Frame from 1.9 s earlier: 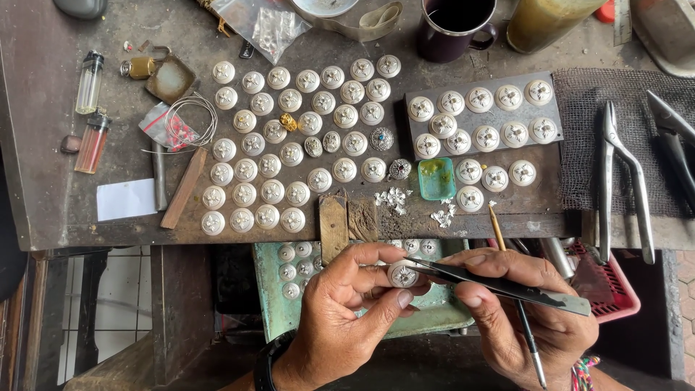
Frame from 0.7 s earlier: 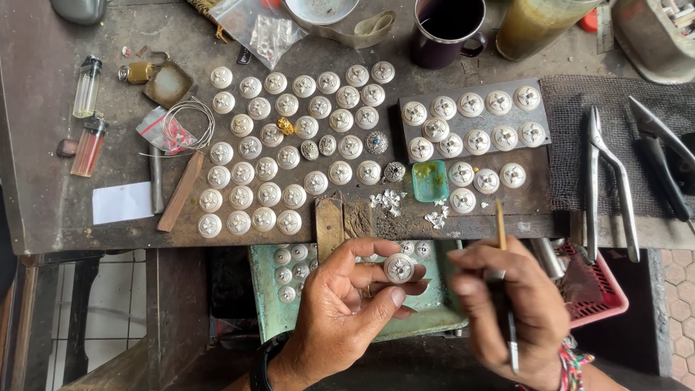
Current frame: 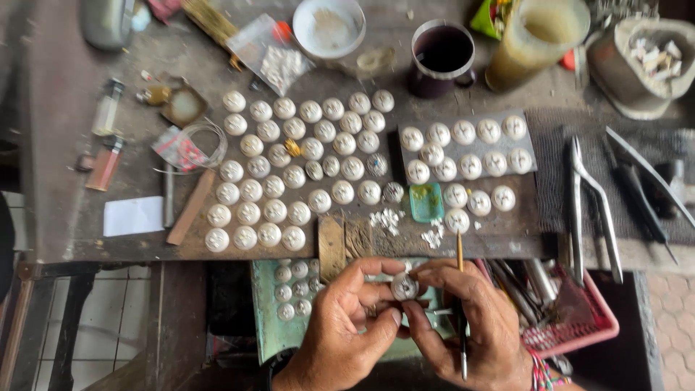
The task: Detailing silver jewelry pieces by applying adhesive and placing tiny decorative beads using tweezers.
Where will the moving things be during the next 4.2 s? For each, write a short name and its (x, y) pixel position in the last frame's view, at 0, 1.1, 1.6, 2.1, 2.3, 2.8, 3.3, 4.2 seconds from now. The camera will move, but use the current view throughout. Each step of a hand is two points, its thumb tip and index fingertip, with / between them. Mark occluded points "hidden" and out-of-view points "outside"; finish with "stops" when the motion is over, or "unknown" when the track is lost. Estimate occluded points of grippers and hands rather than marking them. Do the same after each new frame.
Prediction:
round silver jewelry piece with petal decoration: (404, 287) (436, 251) (451, 228) (411, 267) (372, 314) (395, 285) hidden hidden
dark metal tweezers: (434, 308) hidden hidden (458, 299) (440, 300) (412, 301) (396, 276) hidden
thin brush with orange tip: (462, 304) (506, 240) (523, 237) (473, 276) (415, 318) (428, 299) (421, 296) (389, 286)
right hand: (409, 306)/(425, 275) (441, 259)/(467, 248) (459, 251)/(488, 217) (422, 293)/(446, 263) (382, 331)/(391, 311) (408, 306)/(402, 282) (402, 284)/(412, 279) (373, 276)/(381, 252)

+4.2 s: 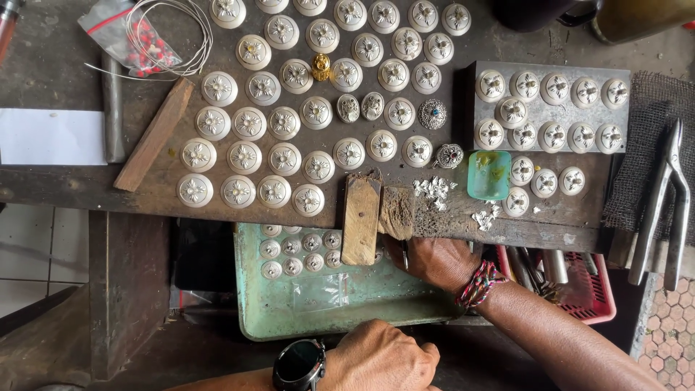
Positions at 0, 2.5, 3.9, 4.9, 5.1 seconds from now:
dark metal tweezers: hidden (446, 289) (488, 309) (393, 262) (391, 254)
thin brush with orange tip: (405, 255) (469, 298) (526, 318) (420, 282) (418, 282)
left hand: (440, 388)/(409, 364) outside (370, 331)/(379, 340) (373, 345)/(371, 353) (370, 341)/(371, 352)
right hand: (387, 242)/(399, 216) (452, 312)/(458, 289) (493, 325)/(498, 323) (413, 299)/(396, 272) (414, 282)/(394, 265)

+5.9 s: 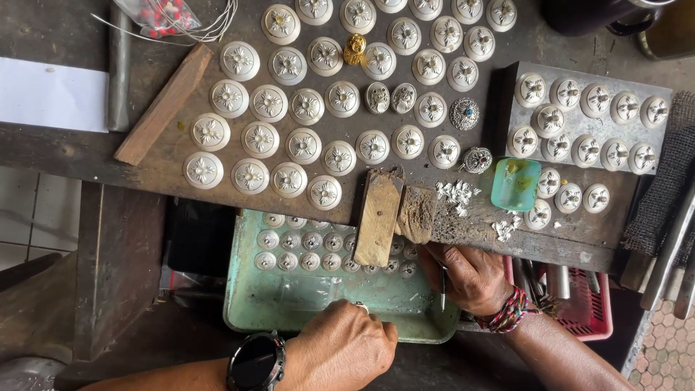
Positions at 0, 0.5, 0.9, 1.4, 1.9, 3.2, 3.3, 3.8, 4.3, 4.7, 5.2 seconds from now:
round silver jewelry piece with center knob: hidden hidden hidden hidden (521, 336) (477, 298) (476, 298) (468, 294) (447, 289) (442, 288) (435, 287)
dark metal tweezers: hidden hidden hidden (426, 280) (497, 354) outside outside outside stops
thin brush with orange tip: (443, 282) (442, 281) (446, 285) (482, 333) outside outside outside outside (659, 273) (655, 270) (653, 267)
left hand: (366, 339)/(367, 346) (366, 340)/(369, 345) (369, 339)/(372, 345) (438, 342)/(401, 360) outside/(494, 299) (487, 320)/(484, 274) (488, 322)/(481, 274) (478, 316)/(474, 270) (455, 314)/(451, 268) (450, 317)/(445, 268) (444, 314)/(436, 267)
right hand: (424, 254)/(430, 244) (426, 250)/(425, 238) (428, 252)/(428, 242) (461, 325)/(449, 297) outside outside outside (659, 278)/(688, 258) (621, 252)/(657, 234) (617, 250)/(651, 228) (629, 256)/(645, 235)

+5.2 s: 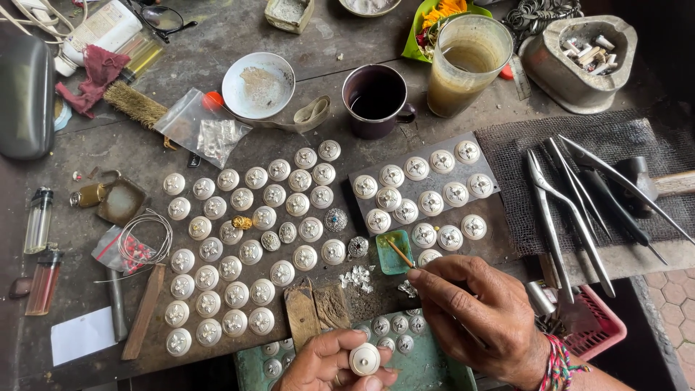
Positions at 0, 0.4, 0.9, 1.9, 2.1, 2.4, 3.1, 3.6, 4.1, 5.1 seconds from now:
round silver jewelry piece with center knob: (365, 359) (363, 356) (358, 360) (362, 360) (363, 358) (356, 362) (355, 367) (342, 383) (343, 383) (343, 375)
thin brush with orange tip: (437, 291) (440, 306) (429, 301) (431, 295) (439, 307) (443, 302) (468, 317) (441, 374) (433, 374) (436, 390)
left hand: (378, 382)/(363, 342) (373, 380)/(363, 339) (371, 374)/(359, 339) (375, 377)/(362, 341) (372, 380)/(361, 340) (348, 376)/(357, 342) (354, 379)/(353, 343) outside/(341, 369) outside/(340, 368) outside/(338, 359)
right hand: (424, 289)/(414, 274) (432, 310)/(424, 296) (417, 298)/(411, 289) (420, 295)/(409, 281) (420, 304)/(411, 293) (437, 310)/(432, 294) (464, 327)/(449, 307) (417, 382)/(417, 368) (409, 386)/(413, 371) outside/(411, 388)

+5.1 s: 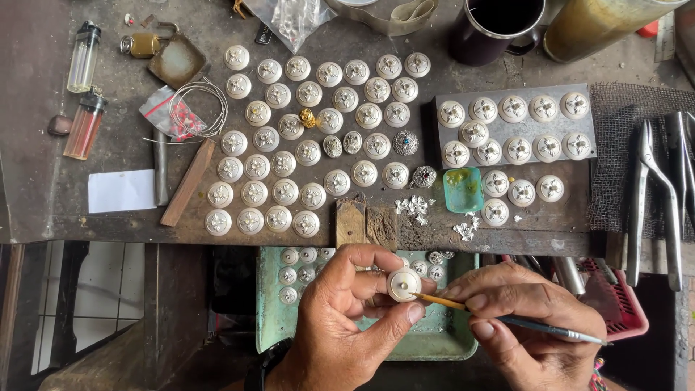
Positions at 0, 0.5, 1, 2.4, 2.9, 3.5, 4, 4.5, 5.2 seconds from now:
dark metal tweezers: (685, 165) (685, 165) (685, 165) outside (651, 249) (550, 258) (541, 249) (540, 247) (535, 323)
thin brush with orange tip: (510, 318) (500, 322) (508, 328) outside (673, 248) (552, 242) (548, 239) (547, 240) (548, 298)
left hand: (422, 309)/(402, 269) (421, 311)/(402, 269) (421, 312)/(402, 271) (431, 307)/(414, 275) (424, 308)/(410, 275) (419, 310)/(406, 276) (425, 308)/(409, 276) (425, 306)/(412, 275) (424, 294)/(403, 264)
right hand: (479, 322)/(478, 312) (474, 325)/(469, 318) (476, 333)/(471, 327) outside (603, 245)/(663, 233) (506, 238)/(518, 225) (506, 237)/(515, 226) (505, 236)/(514, 224) (501, 300)/(504, 299)

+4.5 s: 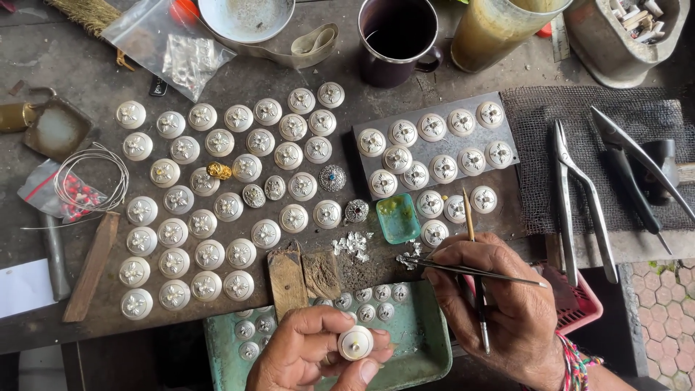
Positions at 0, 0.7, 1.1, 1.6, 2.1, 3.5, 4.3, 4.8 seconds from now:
round silver jewelry piece with center knob: (355, 343) (341, 336) (335, 342) (333, 348) (336, 349) (345, 346) (342, 346) (346, 341)
dark metal tweezers: (476, 273) (471, 369) (385, 390) (443, 357) (443, 341) (430, 359) (433, 360) (507, 341)
thin brush with orange tip: (476, 272) (483, 342) outside (452, 355) (454, 343) (438, 355) (439, 352) (492, 326)
left hand: (372, 359)/(352, 328) (360, 355)/(338, 320) (352, 367)/(334, 326) (352, 371)/(327, 330) (356, 370)/(330, 332) (364, 371)/(339, 329) (361, 372)/(339, 330) (366, 359)/(342, 323)
right hand: (436, 273)/(442, 259) (438, 351)/(441, 348) outside (412, 364)/(423, 347) (413, 355)/(423, 338) (395, 363)/(408, 345) (396, 363)/(412, 344) (446, 334)/(457, 315)

